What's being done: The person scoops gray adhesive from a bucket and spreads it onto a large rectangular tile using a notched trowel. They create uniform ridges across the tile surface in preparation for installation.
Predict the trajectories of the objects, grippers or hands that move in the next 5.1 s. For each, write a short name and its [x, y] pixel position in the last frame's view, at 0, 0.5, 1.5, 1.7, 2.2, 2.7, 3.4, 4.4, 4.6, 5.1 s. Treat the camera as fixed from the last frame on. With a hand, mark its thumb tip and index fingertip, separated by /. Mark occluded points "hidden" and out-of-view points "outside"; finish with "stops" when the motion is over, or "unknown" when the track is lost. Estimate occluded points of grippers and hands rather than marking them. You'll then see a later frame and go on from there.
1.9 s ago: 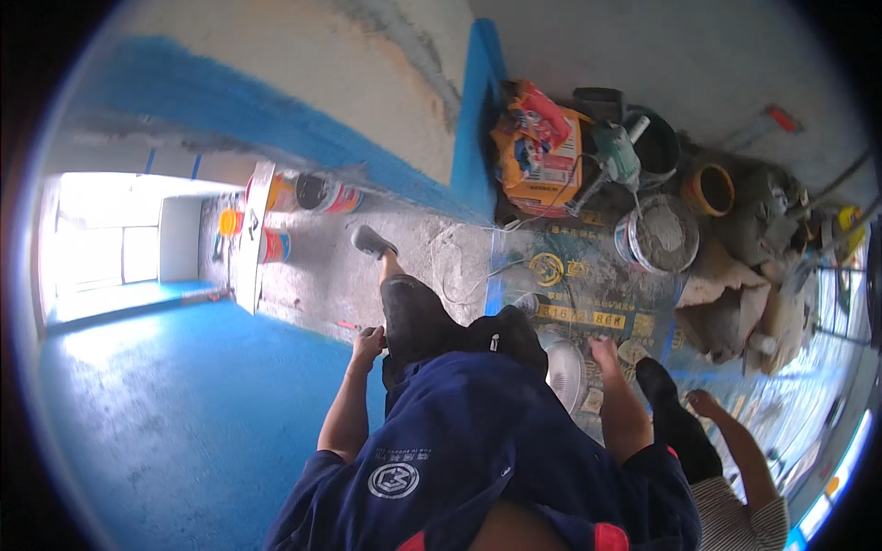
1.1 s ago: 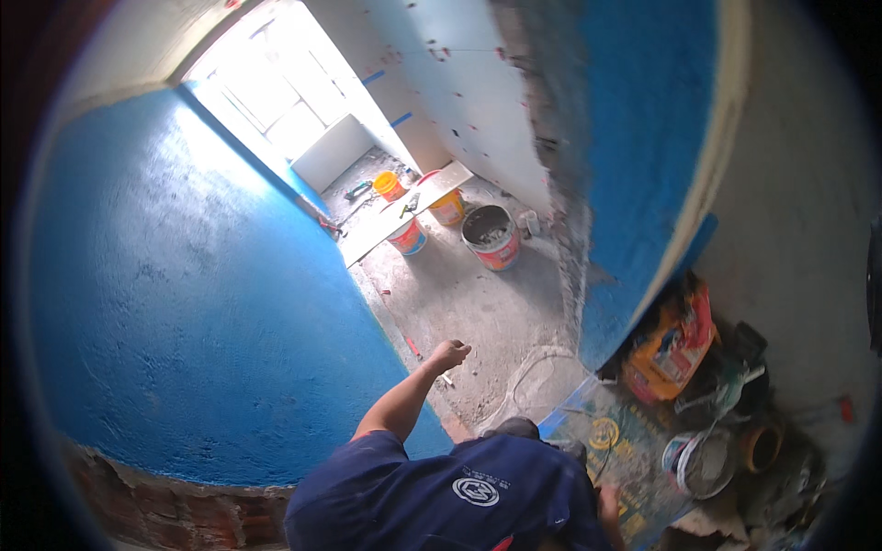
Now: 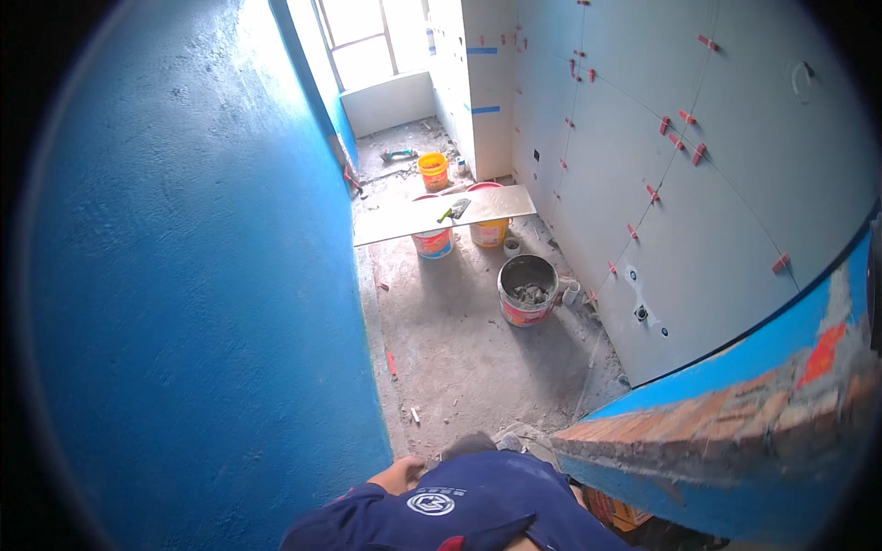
trowel with yellow-green handle: [455, 211] [455, 211] [455, 211] [450, 217] [446, 213] [471, 228] [538, 280] [513, 291] [513, 293] [524, 293]
left hand: [423, 470]/[421, 472] [413, 397]/[417, 393] [379, 275]/[377, 279] [379, 252]/[377, 252] [409, 220]/[405, 210] stops
right hand: [551, 486]/[548, 490] [525, 372]/[531, 377] [455, 229]/[461, 236] [432, 220]/[432, 235] [437, 211]/[432, 221] [469, 226]/[470, 241] [539, 293]/[547, 295] [520, 301]/[517, 309] [522, 302]/[518, 308] [534, 303]/[531, 310]

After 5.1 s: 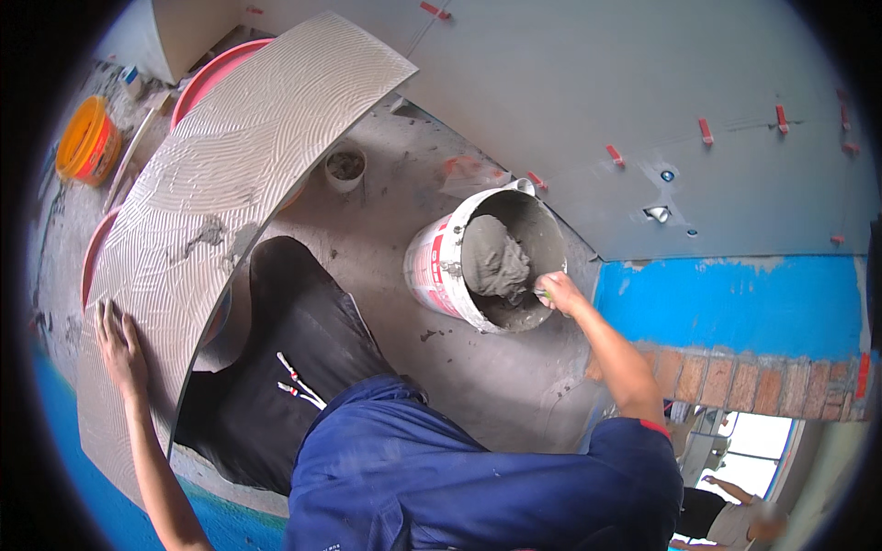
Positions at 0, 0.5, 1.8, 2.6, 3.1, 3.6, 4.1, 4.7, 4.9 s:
trowel with yellow-green handle: [521, 280] [558, 247] hidden hidden [539, 261] [233, 213] [224, 115] [538, 224] [515, 237]
left hand: [124, 317]/[106, 299] [126, 317]/[108, 300] [121, 314]/[109, 298] [115, 310]/[104, 295] [89, 382]/[78, 383] [99, 385]/[88, 391] [101, 380]/[89, 384] [94, 391]/[85, 394] [92, 396]/[84, 399]
right hand: [542, 282]/[542, 296] [586, 255]/[582, 270] [542, 275]/[554, 278] [517, 270]/[511, 278] [568, 267]/[566, 280] [278, 238]/[313, 222] [262, 199]/[291, 166] [549, 240]/[554, 241] [517, 251]/[530, 253]

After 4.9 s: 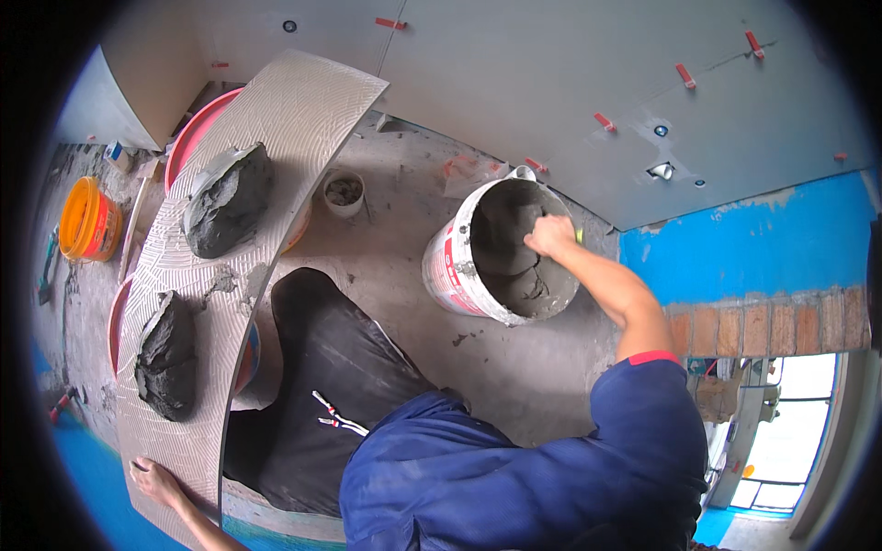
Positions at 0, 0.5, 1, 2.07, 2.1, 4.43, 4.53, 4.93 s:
trowel with yellow-green handle: [526, 225] [518, 249] [545, 249] [347, 24] [363, 9] [550, 276] [549, 273] [561, 233]
right hand: [532, 239]/[545, 238] [516, 255]/[517, 263] [557, 256]/[557, 268] [365, 78]/[384, 77] [376, 70]/[394, 72] [571, 268]/[575, 279] [573, 265]/[577, 277] [595, 244]/[594, 259]

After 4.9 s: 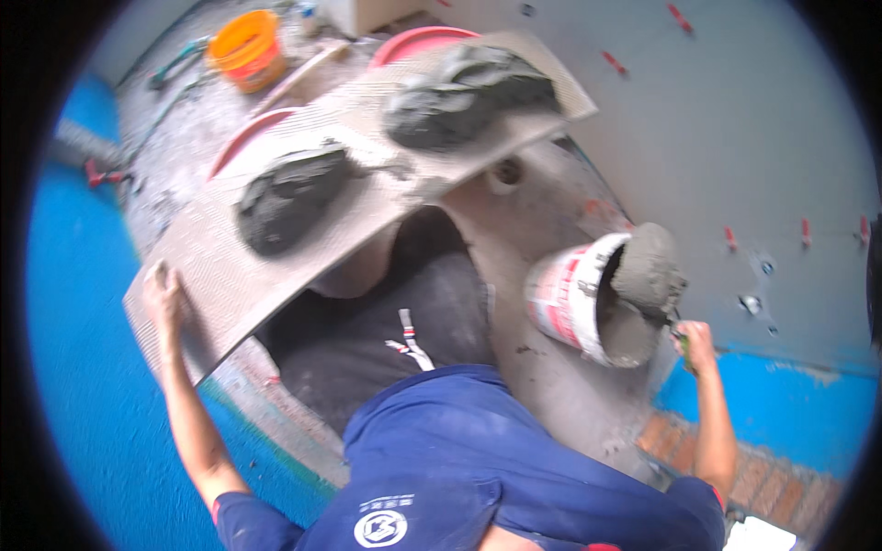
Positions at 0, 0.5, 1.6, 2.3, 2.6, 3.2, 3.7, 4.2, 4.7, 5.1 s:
trowel with yellow-green handle: [661, 303] [417, 196] [230, 286] [493, 102] [535, 103] [336, 197] [534, 65] [458, 110] [573, 95] [543, 109]
left hand: [171, 273]/[158, 263] [150, 320]/[159, 330] [150, 326]/[163, 337] [148, 330]/[163, 340] [148, 336]/[159, 345] [145, 333]/[160, 341] [150, 335]/[164, 345] [143, 341]/[154, 349] [146, 339]/[159, 352] [138, 342]/[149, 355]
right hand: [682, 325]/[675, 338] [483, 249]/[488, 251] [240, 272]/[262, 312] [517, 130]/[550, 119] [560, 98]/[569, 131] [356, 204]/[398, 206] [554, 43]/[561, 69] [477, 110]/[507, 103] [589, 87]/[597, 113] [565, 121]/[586, 122]

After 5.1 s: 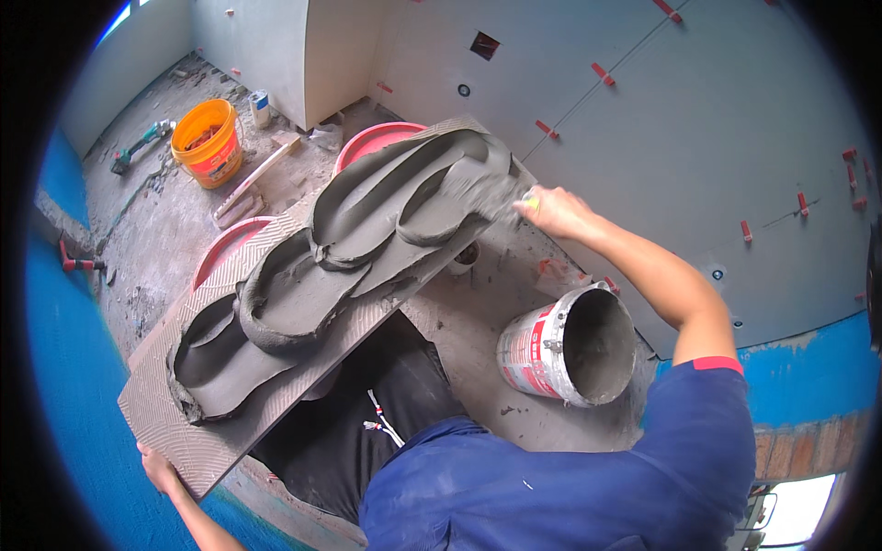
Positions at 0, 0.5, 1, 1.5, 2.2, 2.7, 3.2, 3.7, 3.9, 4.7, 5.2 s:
trowel with yellow-green handle: [496, 197] [534, 221] [501, 220] [555, 189] [533, 165] [545, 172] [463, 257] [526, 187] [509, 214] [416, 336] [371, 352]
right hand: [516, 207]/[534, 201] [546, 234]/[544, 250] [506, 244]/[512, 249] [563, 194]/[565, 208] [544, 160]/[547, 173] [556, 167]/[557, 182] [509, 241]/[493, 269] [551, 200]/[564, 208] [540, 216]/[534, 236] [461, 355]/[472, 336] [408, 371]/[415, 371]

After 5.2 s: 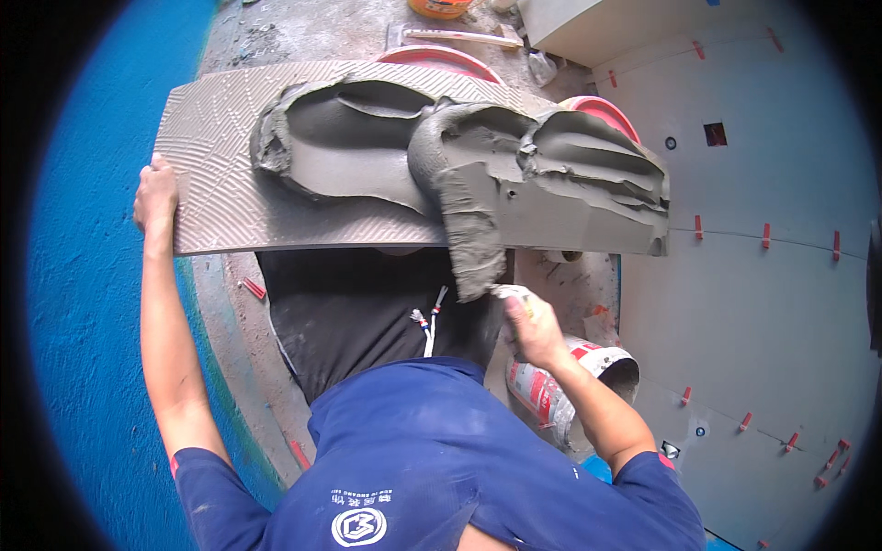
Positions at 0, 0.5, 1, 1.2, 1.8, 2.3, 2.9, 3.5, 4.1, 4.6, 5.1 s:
trowel with yellow-green handle: [480, 256] [360, 239] [391, 274] [470, 221] [296, 183] [561, 210] [664, 237] [642, 154] [588, 145] [519, 166] [655, 210]
left hand: [157, 154]/[150, 170] [161, 152]/[157, 170] [166, 152]/[160, 171] [169, 152]/[166, 172] [163, 156]/[170, 171] [141, 181]/[139, 184] [153, 272]/[150, 278] [381, 531]/[368, 533] [443, 408]/[368, 423] [407, 403]/[340, 408] [416, 397]/[358, 404]
right hand: [504, 301]/[496, 303] [411, 287]/[422, 273] [470, 303]/[466, 316] [526, 229]/[496, 275] [324, 212]/[373, 214] [599, 225]/[590, 264] [691, 249]/[685, 280] [649, 178]/[648, 194] [611, 195]/[615, 181] [535, 224]/[544, 238] [660, 224]/[651, 246]

